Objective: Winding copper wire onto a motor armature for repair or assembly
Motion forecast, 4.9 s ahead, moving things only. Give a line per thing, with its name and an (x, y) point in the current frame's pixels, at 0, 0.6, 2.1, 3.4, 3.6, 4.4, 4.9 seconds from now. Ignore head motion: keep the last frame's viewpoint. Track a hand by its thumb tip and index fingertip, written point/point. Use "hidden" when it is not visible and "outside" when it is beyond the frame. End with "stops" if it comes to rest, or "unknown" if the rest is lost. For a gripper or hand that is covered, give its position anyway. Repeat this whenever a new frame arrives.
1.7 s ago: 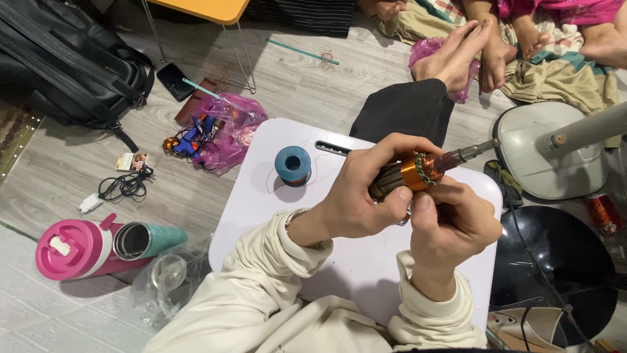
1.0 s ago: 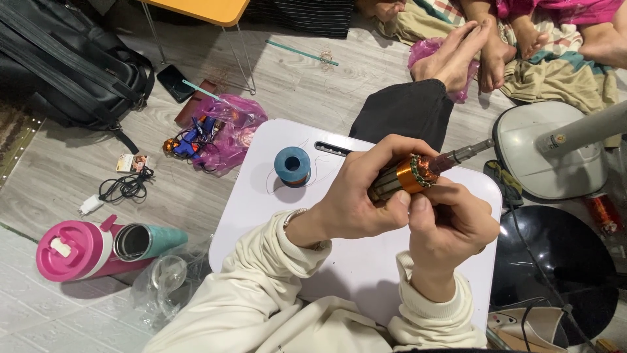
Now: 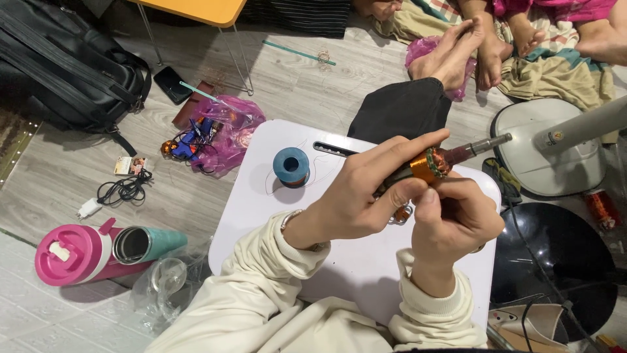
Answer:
left hand: (425, 187)/(443, 136) (413, 174)/(431, 147) (420, 200)/(447, 151) (407, 197)/(434, 154) (407, 201)/(431, 156) (418, 200)/(432, 154) (426, 203)/(436, 154)
right hand: (427, 196)/(432, 191) (424, 197)/(427, 191) (442, 194)/(441, 177) (430, 196)/(434, 183) stops

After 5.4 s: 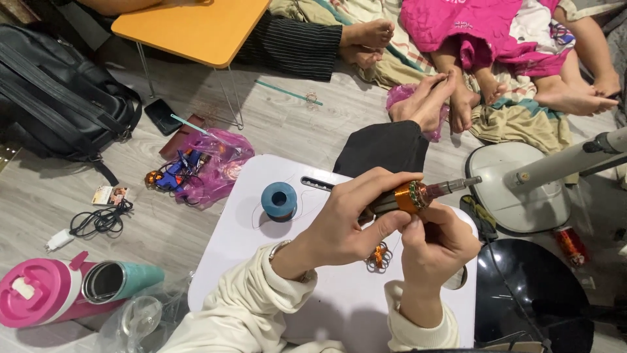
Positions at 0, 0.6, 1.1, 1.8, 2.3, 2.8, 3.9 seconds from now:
motor armature with copper windings: (409, 197) (406, 195) (407, 197) (414, 192) (404, 200) (402, 204) (407, 218)
left hand: (404, 221)/(420, 178) (389, 226)/(419, 175) (396, 225)/(421, 181) (399, 214)/(421, 173) (388, 220)/(417, 184) (386, 227)/(412, 187) (389, 235)/(413, 195)
right hand: (410, 222)/(414, 208) (411, 220)/(412, 217) (410, 221)/(412, 217) (416, 217)/(417, 217) (407, 223)/(409, 215) (408, 224)/(413, 208) (417, 238)/(422, 228)

